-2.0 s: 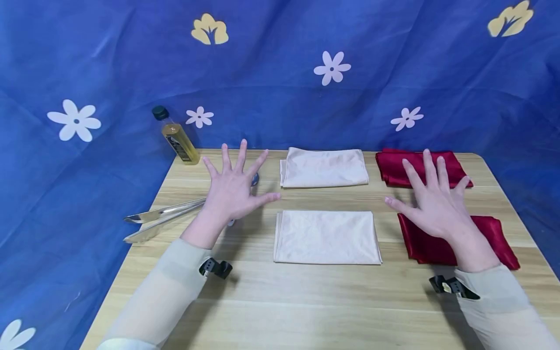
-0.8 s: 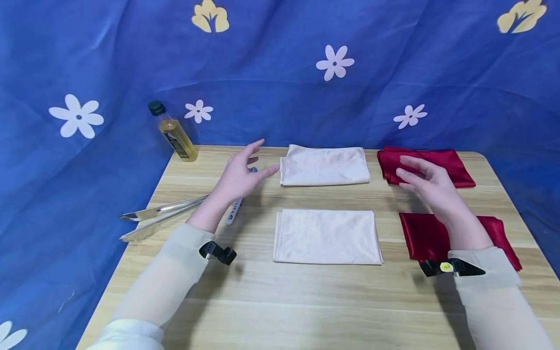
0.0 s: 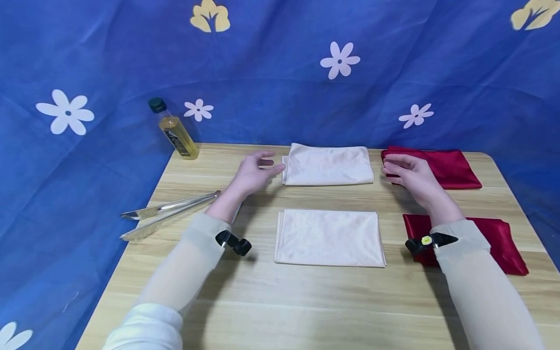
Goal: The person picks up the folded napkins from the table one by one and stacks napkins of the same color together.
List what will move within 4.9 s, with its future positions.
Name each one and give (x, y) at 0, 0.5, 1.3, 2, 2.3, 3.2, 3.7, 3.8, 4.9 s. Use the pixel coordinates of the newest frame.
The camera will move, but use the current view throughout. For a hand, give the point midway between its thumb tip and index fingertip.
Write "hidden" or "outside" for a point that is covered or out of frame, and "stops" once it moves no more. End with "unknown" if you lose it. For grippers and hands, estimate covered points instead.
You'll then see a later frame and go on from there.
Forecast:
left hand: (265, 159) (269, 161) (276, 171) (277, 169) (274, 168) (274, 169) (274, 168) (274, 167) (274, 160)
right hand: (373, 161) (360, 163) (353, 169) (357, 174) (354, 168) (352, 170) (353, 170) (353, 169) (364, 168)

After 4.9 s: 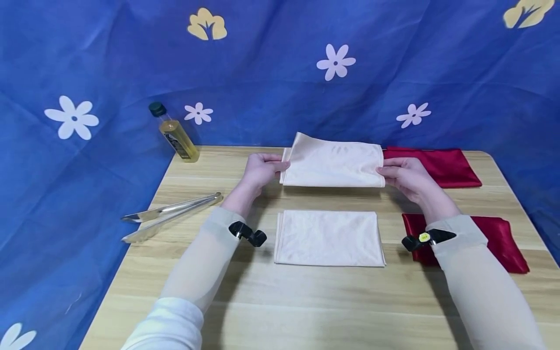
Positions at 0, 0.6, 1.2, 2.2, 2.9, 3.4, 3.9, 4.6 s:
folded white satin napkin: (333, 163) (336, 171) (337, 181) (337, 205) (335, 219) (334, 227) (334, 233) (333, 234)
left hand: (272, 162) (270, 169) (269, 178) (267, 204) (264, 218) (264, 228) stops
right hand: (362, 168) (370, 178) (374, 189) (375, 216) (372, 231) (372, 237) (369, 241) (368, 241)

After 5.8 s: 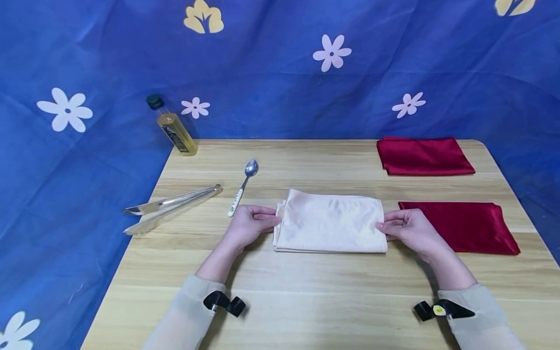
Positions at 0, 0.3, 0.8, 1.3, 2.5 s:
left hand: (263, 218) (258, 211) (264, 197) (295, 182) (370, 159)
right hand: (364, 225) (376, 218) (411, 202) (445, 181) (458, 154)

